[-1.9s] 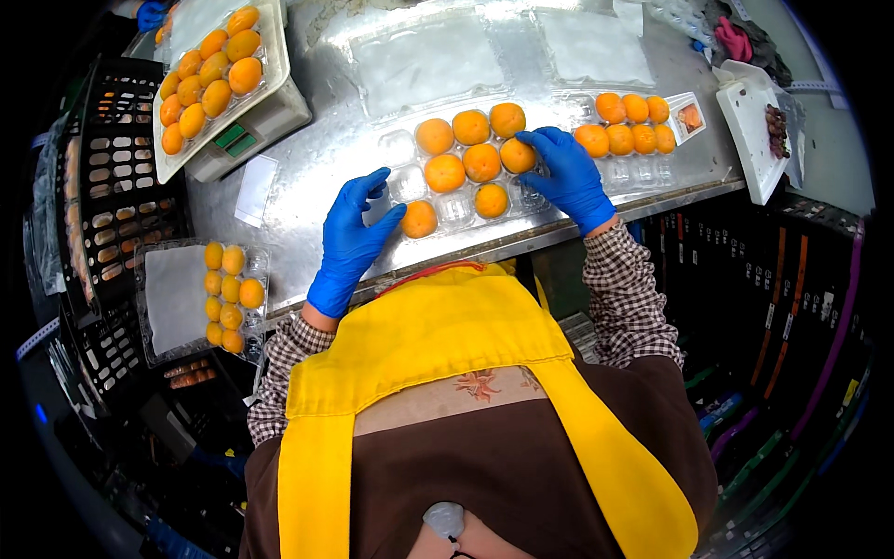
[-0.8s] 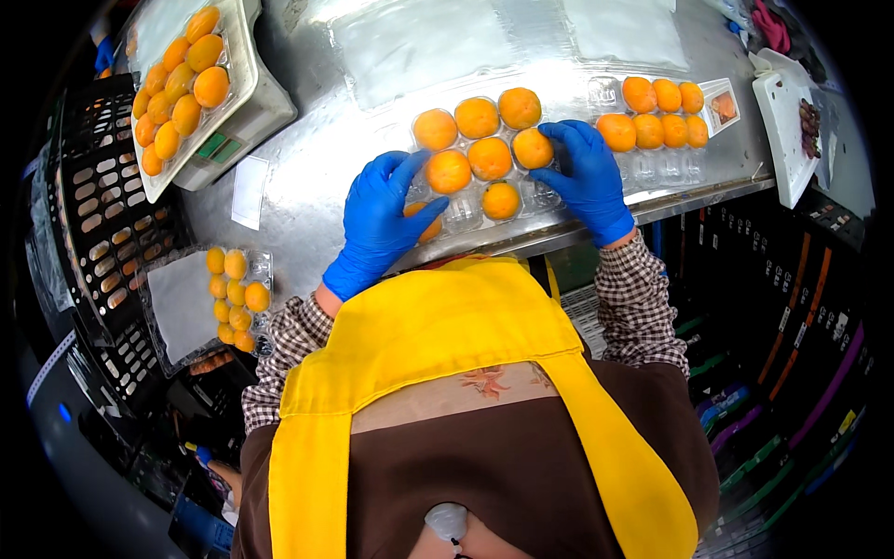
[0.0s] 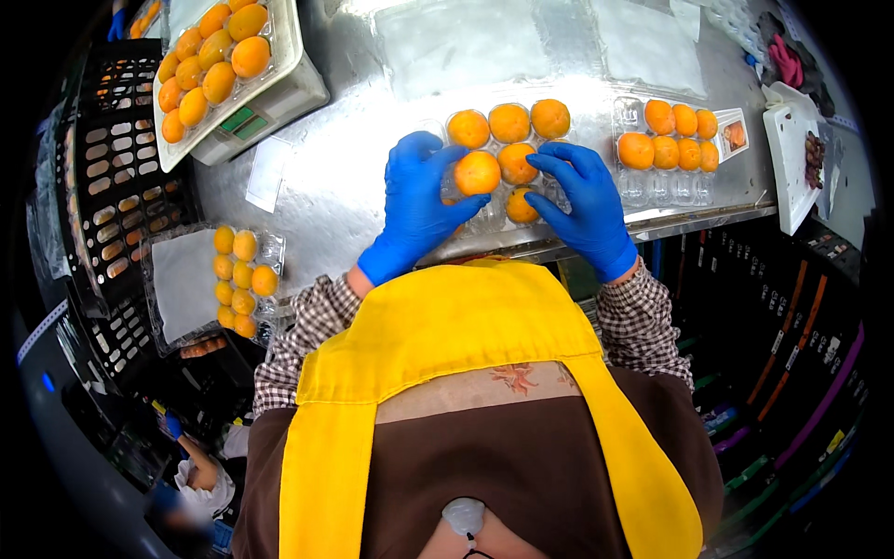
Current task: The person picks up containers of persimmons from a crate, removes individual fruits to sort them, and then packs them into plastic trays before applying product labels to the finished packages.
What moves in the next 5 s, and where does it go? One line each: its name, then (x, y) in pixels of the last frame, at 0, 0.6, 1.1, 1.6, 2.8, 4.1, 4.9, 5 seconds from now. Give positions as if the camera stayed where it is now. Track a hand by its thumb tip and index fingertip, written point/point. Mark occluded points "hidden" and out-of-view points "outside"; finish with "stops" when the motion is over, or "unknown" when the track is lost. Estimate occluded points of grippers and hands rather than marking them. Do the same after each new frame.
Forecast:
orange persimmon: (476, 173) (462, 185) (439, 173) (451, 188) (477, 171) stops
orange persimmon: (522, 205) (522, 205) hidden hidden (524, 203) (508, 226) (484, 241) (481, 241)
left hand: (475, 190)/(464, 151) (465, 212)/(445, 155) (398, 166)/(460, 171) (414, 178)/(467, 188) (454, 199)/(448, 150) (425, 236)/(413, 232) (484, 251)/(472, 199) (480, 244)/(469, 199)
right hand: (537, 197)/(538, 158) (491, 220)/(488, 163) (514, 208)/(509, 170) (511, 229)/(507, 192) (527, 213)/(532, 177) (538, 220)/(504, 198) (493, 251)/(495, 200) (492, 252)/(492, 202)

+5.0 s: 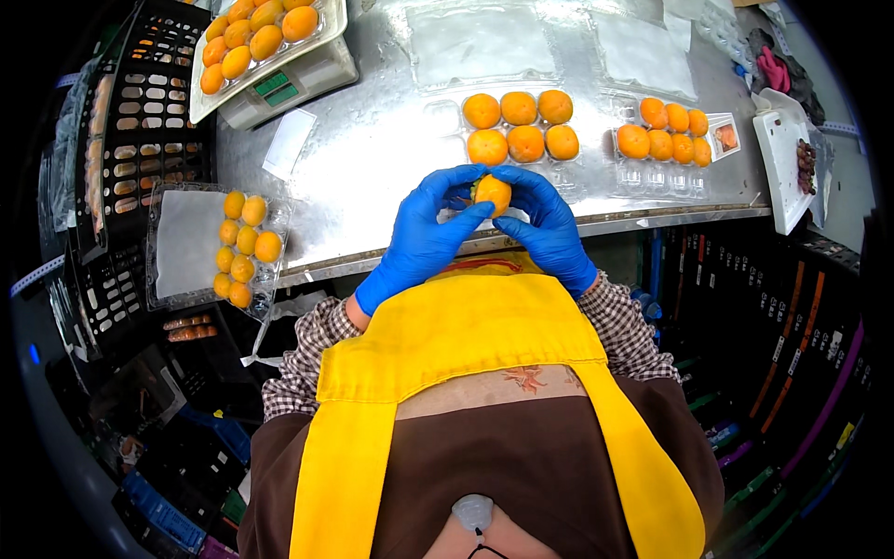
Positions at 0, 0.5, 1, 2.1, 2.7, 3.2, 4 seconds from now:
orange persimmon: (490, 196) (485, 196) (481, 196) (565, 179) stops
left hand: (487, 213)/(479, 170) (459, 178)/(469, 173) (464, 178)/(488, 176) (457, 216)/(444, 163) (458, 210)/(451, 168) (468, 212)/(451, 159) (407, 166)/(462, 163)
right hand: (498, 222)/(500, 172) (490, 221)/(491, 175) (481, 226)/(497, 170) (565, 199)/(570, 165) (578, 200)/(589, 162) (521, 223)/(526, 171) (497, 211)/(504, 165)

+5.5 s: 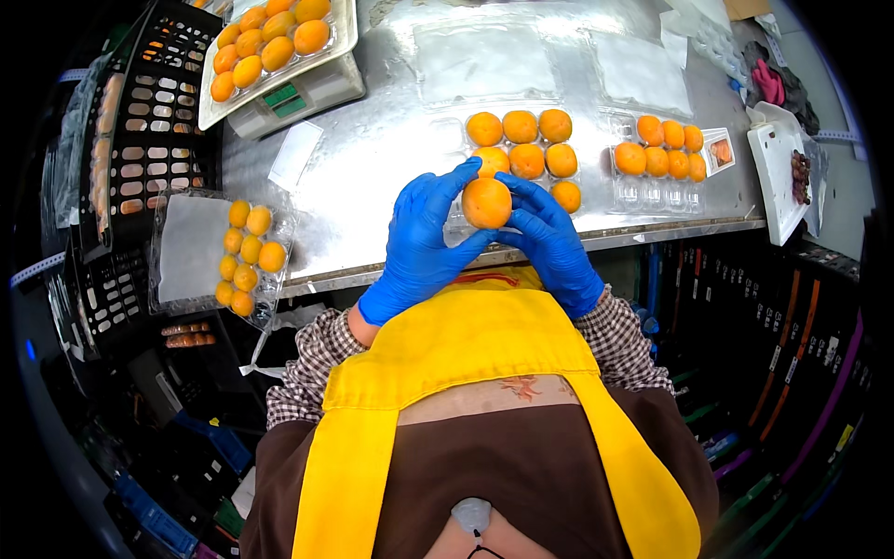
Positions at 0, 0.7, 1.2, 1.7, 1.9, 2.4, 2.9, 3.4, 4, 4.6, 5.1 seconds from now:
orange persimmon: (486, 203) (489, 199) (487, 190) (488, 182) (488, 172) (596, 42) (605, 5) outside outside stops
left hand: (485, 229)/(477, 166) (486, 221)/(484, 158) (488, 214)/(477, 139) (491, 209)/(473, 125) (485, 199)/(482, 131) (436, 167)/(397, 101) (400, 138)/(371, 96) (189, 114)/(193, 112) (175, 102)/(203, 93) (243, 84)/(237, 83) (236, 87)/(242, 94)
right hand: (514, 207)/(500, 179) (511, 194)/(500, 176) (512, 194)/(503, 173) (507, 187)/(493, 165) (487, 196)/(488, 154) (582, 60)/(598, 40) (597, 14)/(613, 1) outside outside (378, 25)/(342, 8) (340, 31)/(360, 5)

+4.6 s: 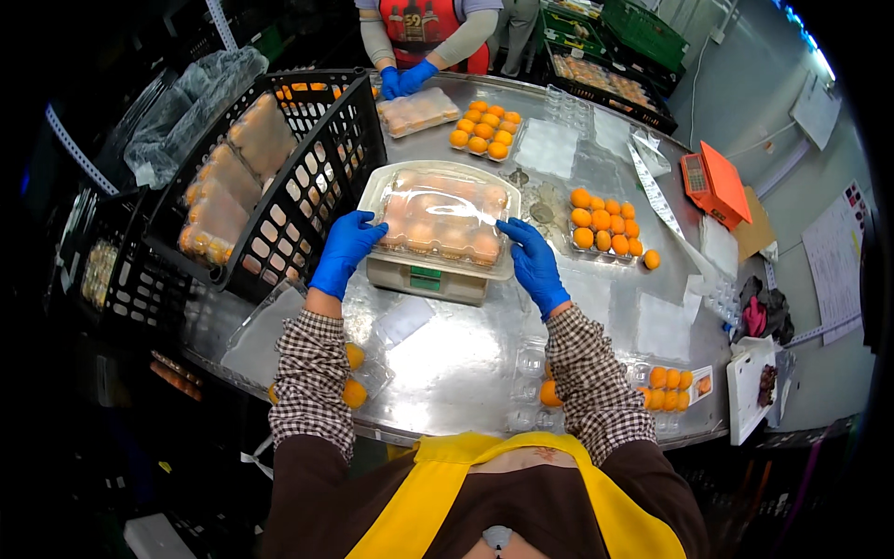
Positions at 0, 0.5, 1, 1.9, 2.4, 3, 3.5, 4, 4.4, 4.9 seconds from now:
clear clamshell pack of twelve persimmons: (440, 221) (439, 216) (431, 202) (437, 205) (431, 205) (421, 205) (432, 196) (436, 198) stops
left hand: (385, 226)/(373, 216) (381, 226)/(376, 232) (379, 209)/(377, 216) (375, 211)/(383, 205) (370, 216)/(360, 206) (377, 224)/(339, 220) (395, 213)/(389, 213) (402, 216)/(401, 218) (403, 222)/(403, 220) (379, 222)/(394, 205)
right hand: (514, 251)/(498, 223) (486, 239)/(502, 221) (487, 203)/(491, 211) (493, 208)/(491, 208) (483, 210)/(485, 205) (457, 243)/(478, 208) (460, 217)/(454, 220) (459, 220)/(462, 227) (461, 218)/(464, 224) (484, 247)/(474, 250)

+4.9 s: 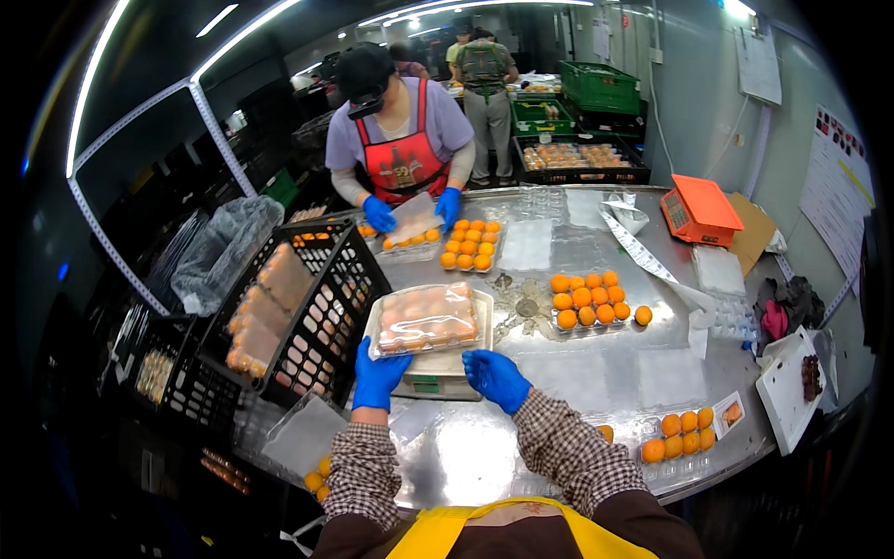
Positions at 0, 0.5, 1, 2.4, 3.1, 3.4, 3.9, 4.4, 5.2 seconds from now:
clear clamshell pack of twelve persimmons: (426, 320) (438, 326) (451, 330) (578, 421) (561, 547) outside outside (518, 472) (536, 420)
left hand: (382, 343)/(395, 328) (389, 324)/(408, 321) (418, 340)/(426, 327) (508, 428)/(527, 427) (486, 546)/(548, 527) (432, 551)/(505, 534) (342, 558)/(414, 534) (452, 418)/(479, 434) (465, 387)/(490, 395)
right hand: (475, 350)/(466, 354) (556, 380)/(547, 377) (521, 254)/(519, 241) (340, 320)/(331, 290) (581, 482)/(562, 477) (537, 533)/(513, 508) outside/(420, 503) (587, 423)/(556, 425) (585, 407)/(570, 400)

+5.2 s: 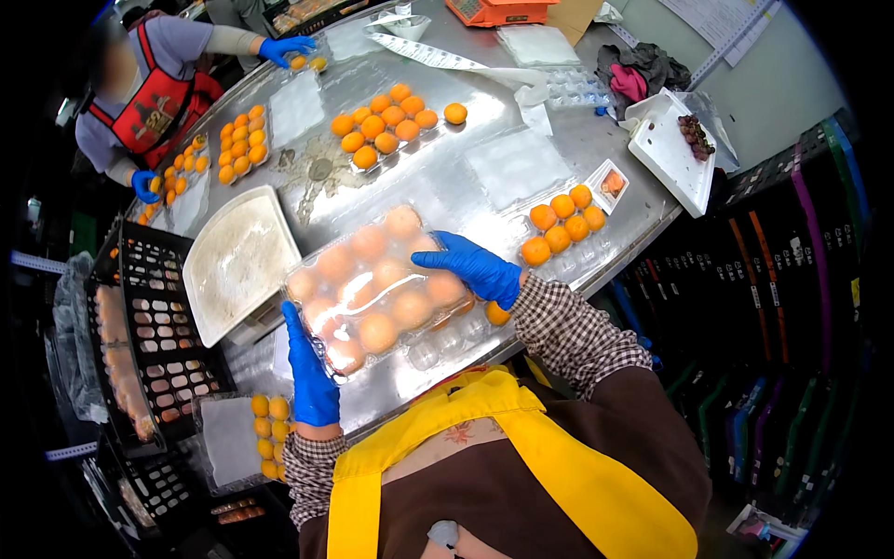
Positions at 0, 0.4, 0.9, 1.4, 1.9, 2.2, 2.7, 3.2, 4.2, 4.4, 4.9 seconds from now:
clear clamshell pack of twelve persimmons: (377, 289) (442, 216) (438, 200) (457, 179) stops
printed persimmon product label: (608, 184) (608, 184) (608, 184) (607, 190) (569, 187) (544, 201) (516, 203) (516, 217) (505, 235) (510, 236) (498, 233)
left hand: (286, 303)/(318, 291) (363, 215)/(394, 214) (373, 210)/(388, 217) (394, 193)/(375, 186) (523, 175)/(531, 147) (503, 190)/(508, 162) (492, 189)/(487, 179) (488, 201)/(490, 184) (486, 215)/(487, 197) (488, 216)/(492, 197) (482, 211)/(482, 199)
right hand: (416, 252)/(400, 248) (494, 161)/(465, 178) (549, 159)/(554, 149) (615, 191)/(620, 181) (573, 169)/(561, 154) (528, 180)/(514, 168) (511, 183)/(504, 159) (506, 194)/(501, 177) (502, 208)/(497, 195) (502, 208)/(498, 194) (497, 204)/(489, 180)

